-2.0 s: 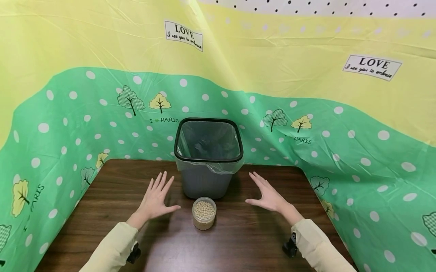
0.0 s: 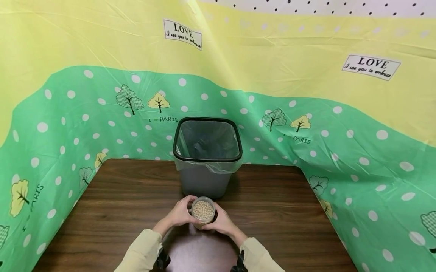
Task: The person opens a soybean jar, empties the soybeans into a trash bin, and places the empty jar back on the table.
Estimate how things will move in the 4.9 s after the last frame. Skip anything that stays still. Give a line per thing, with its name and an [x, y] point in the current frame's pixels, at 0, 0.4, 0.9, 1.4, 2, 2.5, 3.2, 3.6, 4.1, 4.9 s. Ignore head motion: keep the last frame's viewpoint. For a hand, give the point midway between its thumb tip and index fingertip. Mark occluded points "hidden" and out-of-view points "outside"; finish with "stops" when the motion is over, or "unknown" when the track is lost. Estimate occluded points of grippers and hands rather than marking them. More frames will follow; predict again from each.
clear plastic jar: [202, 214] [205, 209] [211, 199] [214, 195] [216, 199] [217, 198] [218, 197] [216, 193] [216, 191] [214, 197]
round clear plastic lid: [202, 209] [204, 204] [207, 193] [209, 189] [210, 193] [211, 194] [213, 192] [212, 190] [210, 188] [210, 192]
yellow soybeans: [202, 212] [205, 208] [211, 199] [214, 194] [216, 198] [216, 198] [218, 196] [216, 193] [216, 191] [214, 197]
left hand: [206, 213] [207, 207] [208, 195] [210, 192] [213, 194] [213, 195] [214, 194] [211, 194] [210, 193] [209, 196]
right hand: [209, 215] [212, 210] [218, 196] [220, 192] [221, 196] [221, 197] [224, 196] [222, 193] [220, 193] [221, 196]

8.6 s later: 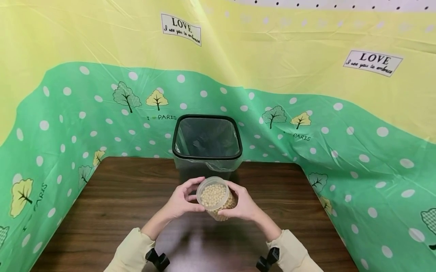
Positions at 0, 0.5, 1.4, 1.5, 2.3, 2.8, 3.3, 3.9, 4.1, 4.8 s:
clear plastic jar: [217, 199] [218, 200] [215, 197] [215, 196] [221, 195] [226, 196] [228, 196] stops
round clear plastic lid: [213, 193] [213, 195] [210, 193] [210, 193] [192, 186] [179, 193] [168, 202] [165, 207] [166, 209] [166, 211]
yellow soybeans: [217, 198] [218, 199] [215, 197] [215, 196] [220, 195] [225, 196] [228, 196] stops
left hand: [211, 193] [212, 196] [212, 195] [211, 194] [193, 188] [180, 195] [169, 203] [167, 208] [168, 210] [170, 214]
right hand: [224, 197] [224, 200] [221, 198] [220, 198] [227, 197] [233, 198] [236, 198] stops

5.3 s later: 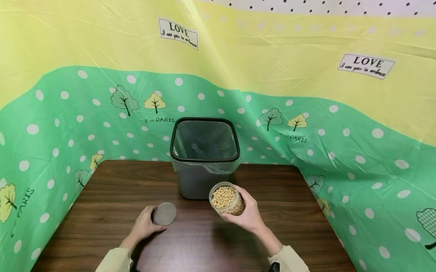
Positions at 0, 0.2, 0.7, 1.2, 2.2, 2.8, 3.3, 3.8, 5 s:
clear plastic jar: [227, 199] [228, 199] [232, 198] [232, 198] [232, 198] [240, 180] [248, 150] [245, 134] [236, 124]
yellow soybeans: [226, 199] [228, 198] [231, 197] [231, 197] [231, 197] [239, 179] [247, 150] [245, 136] [233, 128]
left hand: [167, 218] [165, 213] [167, 179] [177, 150] unknown
right hand: [233, 202] [235, 200] [239, 200] [239, 200] [239, 199] [247, 180] [257, 150] [253, 134] [244, 124]

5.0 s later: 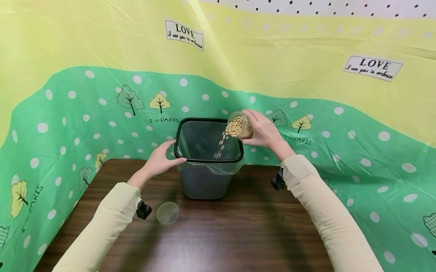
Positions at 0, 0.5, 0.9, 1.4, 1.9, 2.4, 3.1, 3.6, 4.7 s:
clear plastic jar: [240, 125] [243, 125] [243, 124] [242, 123] [238, 122] [234, 121] [230, 122] [228, 123] [228, 126]
yellow soybeans: [238, 128] [238, 129] [239, 129] [238, 128] [235, 128] [230, 127] [226, 130] [224, 135] hidden
right hand: [249, 126] [250, 125] [251, 124] [249, 123] [246, 124] [241, 123] [236, 123] [234, 121] [236, 125]

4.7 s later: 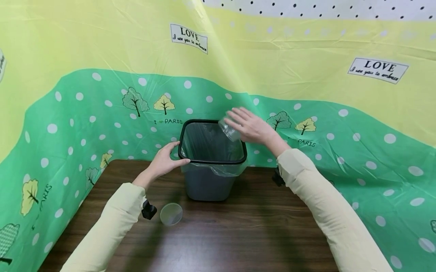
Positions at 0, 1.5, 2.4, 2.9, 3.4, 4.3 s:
clear plastic jar: [232, 128] [261, 131] [276, 142] [277, 156] [278, 176] [273, 199]
right hand: [239, 127] [269, 132] [285, 144] [287, 156] [288, 176] [282, 199]

